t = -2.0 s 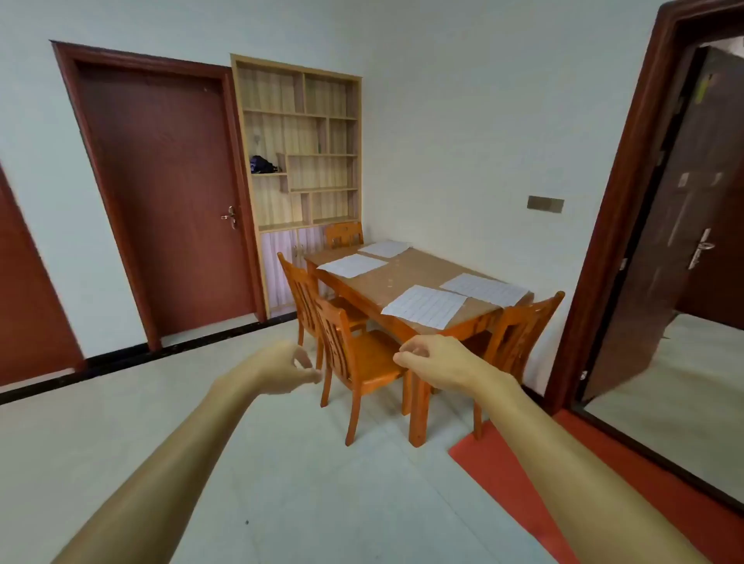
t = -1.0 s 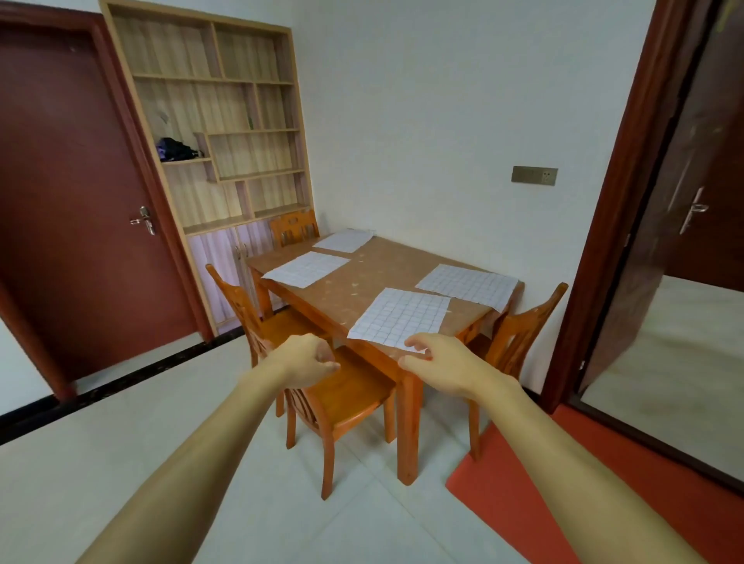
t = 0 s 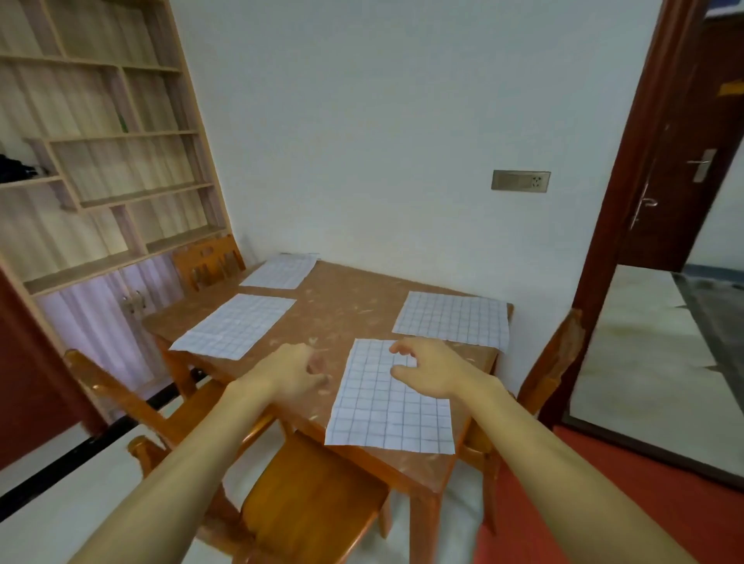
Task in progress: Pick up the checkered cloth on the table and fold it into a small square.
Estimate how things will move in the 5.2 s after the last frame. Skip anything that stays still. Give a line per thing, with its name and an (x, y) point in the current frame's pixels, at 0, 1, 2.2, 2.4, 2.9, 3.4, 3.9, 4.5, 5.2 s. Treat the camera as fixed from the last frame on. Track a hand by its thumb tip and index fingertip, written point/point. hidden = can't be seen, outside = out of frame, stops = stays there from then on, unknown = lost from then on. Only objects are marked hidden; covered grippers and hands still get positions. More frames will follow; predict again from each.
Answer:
white checkered cloth: (391, 395) (391, 395) (395, 394) (394, 385) (405, 323) (413, 254) (416, 237) (426, 237) (414, 226)
left hand: (331, 376)/(326, 371) (376, 303)/(376, 306) (366, 353)/(365, 349) (369, 348)/(367, 342) (386, 294)/(379, 287) (412, 233)/(414, 235) (407, 219)/(408, 211) (418, 225)/(418, 227) (413, 221)/(411, 223)
right hand: (393, 366)/(392, 346) (422, 302)/(422, 301) (425, 354)/(430, 352) (426, 343)/(431, 348) (437, 299)/(443, 306) (420, 241)/(420, 242) (434, 226)/(431, 222) (454, 213)/(452, 218) (416, 192)/(418, 194)

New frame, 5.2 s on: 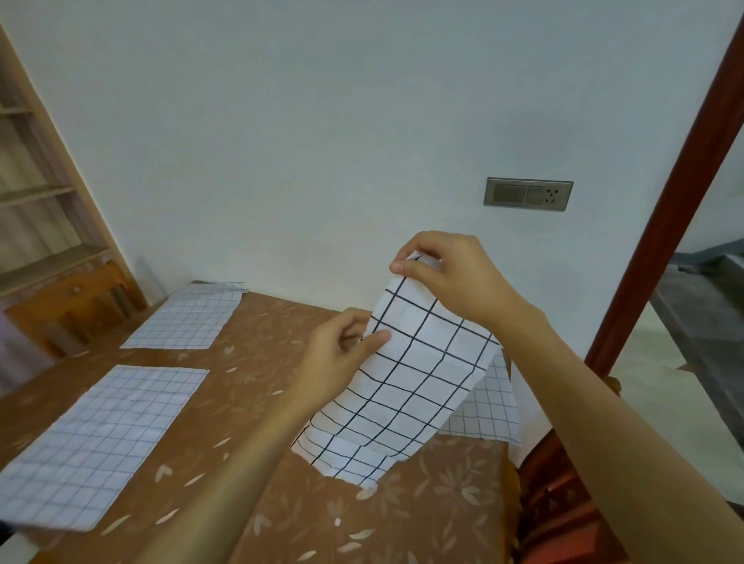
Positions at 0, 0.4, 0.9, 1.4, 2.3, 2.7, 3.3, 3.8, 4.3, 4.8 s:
white checkered cloth: (401, 378) (389, 379) (409, 385) (413, 373) (435, 385) (413, 372) (451, 411) (409, 354) (395, 363) (391, 360)
left hand: (390, 328)/(384, 326) (363, 363)/(361, 380) (408, 305)/(412, 296) (387, 297)/(387, 281) (377, 314)/(381, 302) (368, 299)/(371, 307) (422, 295)/(434, 325) (393, 301)/(408, 292) (349, 323)/(361, 289) (334, 314)/(345, 327)
right hand: (393, 265)/(396, 267) (400, 248)/(400, 248) (413, 281)/(431, 236) (453, 344)/(448, 335) (473, 324)/(474, 313) (459, 331)/(467, 313) (424, 328)/(419, 317) (456, 323)/(478, 269) (442, 322)/(441, 322) (455, 319)/(444, 306)

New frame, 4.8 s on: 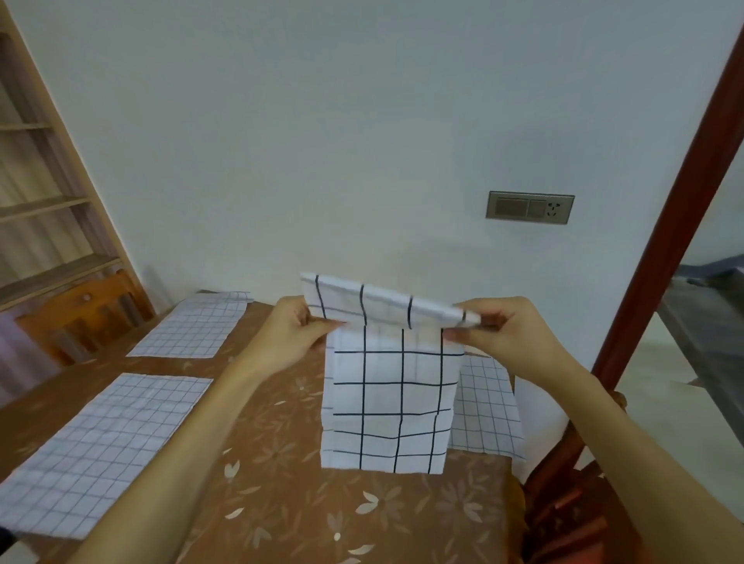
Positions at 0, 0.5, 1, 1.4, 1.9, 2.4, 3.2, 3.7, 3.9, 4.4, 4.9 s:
white checkered cloth: (389, 372) (402, 377) (386, 385) (400, 382) (423, 386) (408, 363) (408, 383) (408, 406) (407, 379) (407, 374) (409, 389)
left hand: (335, 326)/(345, 339) (339, 336)/(355, 312) (320, 319)/(350, 310) (405, 363)/(401, 308) (400, 353)/(403, 324) (377, 331)/(375, 312) (397, 323)/(405, 316) (378, 338)/(384, 342) (397, 377)/(397, 359) (379, 377)/(389, 363) (356, 371)/(378, 371)
right hand: (453, 332)/(442, 319) (460, 312)/(444, 314) (442, 316)/(429, 311) (412, 330)/(405, 297) (438, 341)/(442, 339) (476, 352)/(478, 352) (424, 344)/(414, 321) (423, 367)/(422, 386) (432, 358)/(441, 374) (441, 378)/(423, 385) (450, 376)/(426, 369)

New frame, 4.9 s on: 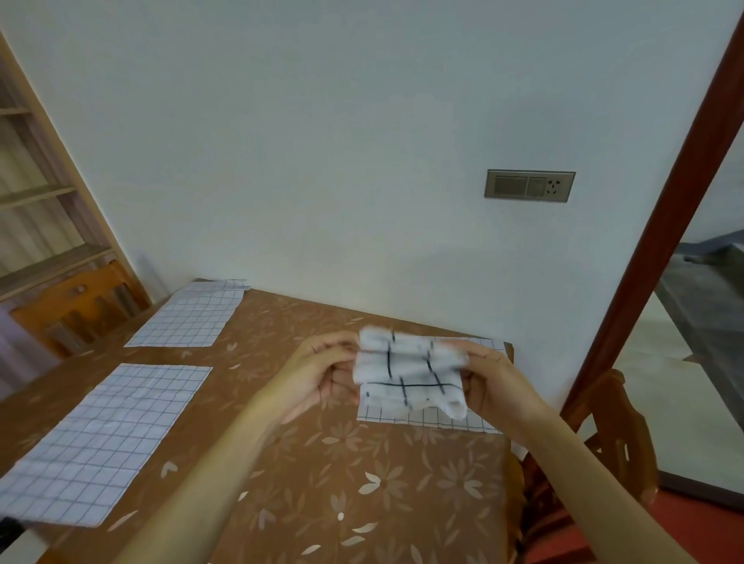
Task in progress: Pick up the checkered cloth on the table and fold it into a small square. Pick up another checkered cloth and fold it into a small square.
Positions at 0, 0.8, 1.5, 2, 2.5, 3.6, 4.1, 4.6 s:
white checkered cloth: (409, 372) (375, 417) (300, 512) outside outside outside outside outside
left hand: (355, 355)/(378, 355) (364, 403)/(364, 400) (277, 531)/(279, 541) outside outside outside outside outside
right hand: (450, 358)/(426, 351) (397, 393)/(391, 371) (304, 522)/(302, 508) outside outside outside outside outside

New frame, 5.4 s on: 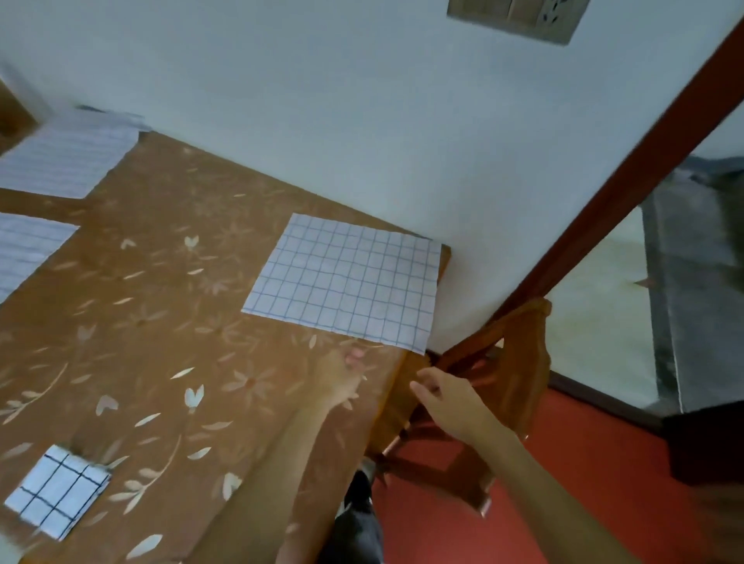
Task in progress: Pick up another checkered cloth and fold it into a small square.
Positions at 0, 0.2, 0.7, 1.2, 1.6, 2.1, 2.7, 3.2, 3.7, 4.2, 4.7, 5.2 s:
white checkered cloth: (349, 279) (349, 279) (349, 279) (347, 281) (349, 289) (382, 322) (287, 317) (232, 300) (290, 289) (338, 266) (313, 238) (306, 235)
left hand: (356, 363)/(362, 360) (375, 353)/(373, 350) (396, 364)/(395, 371) (410, 325)/(392, 313) (383, 319)/(388, 307) (342, 289)/(352, 297) (185, 222)/(232, 224) (128, 132)/(190, 146) (172, 129)/(147, 105) (295, 145)/(292, 106) (200, 66)/(233, 28) (164, 54)/(204, 10)
right hand: (411, 383)/(416, 373) (420, 365)/(416, 359) (424, 336)/(441, 317) (406, 317)/(402, 310) (407, 278)/(406, 286) (419, 307)/(402, 273) (344, 280)/(333, 282) (258, 245)/(265, 233) (291, 151)/(285, 138) (282, 97)/(265, 72) (359, 116)/(331, 10) (375, 81)/(344, 55)

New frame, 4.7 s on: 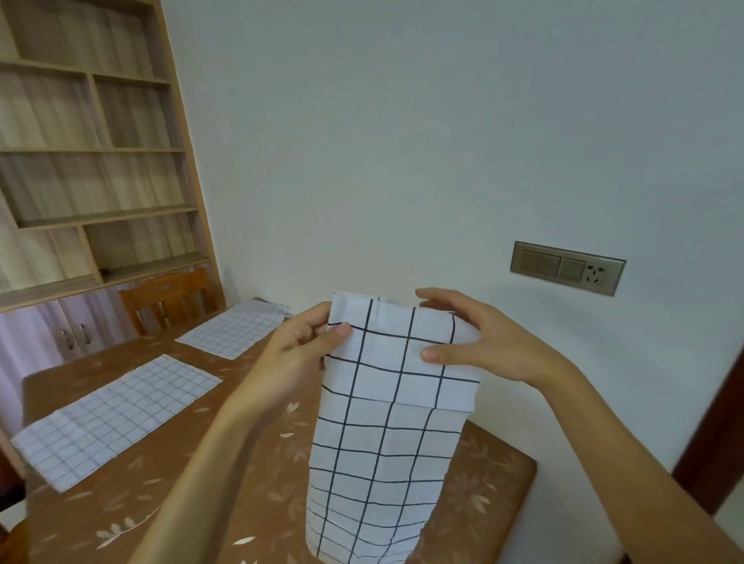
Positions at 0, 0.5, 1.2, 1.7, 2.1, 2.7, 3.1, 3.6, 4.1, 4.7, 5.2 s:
white checkered cloth: (389, 424) (384, 420) (405, 412) (385, 395) (399, 384) (397, 406) (390, 400) (406, 390) (395, 388) (391, 398) (413, 401)
left hand: (344, 326)/(364, 309) (330, 321)/(353, 303) (340, 311)/(347, 297) (341, 286)/(343, 273) (354, 317)/(332, 337) (324, 312)/(344, 318) (346, 314)/(351, 303) (333, 288)/(339, 269) (356, 335)/(346, 348) (332, 311)/(348, 301) (360, 355)/(370, 337)
right hand: (424, 356)/(416, 299) (435, 338)/(421, 320) (448, 310)/(438, 300) (428, 347)/(424, 331) (446, 323)/(440, 305) (479, 323)/(453, 324) (469, 300)/(448, 285) (427, 344)/(424, 326) (434, 348)/(429, 327) (459, 340)/(445, 332) (466, 316)/(448, 295)

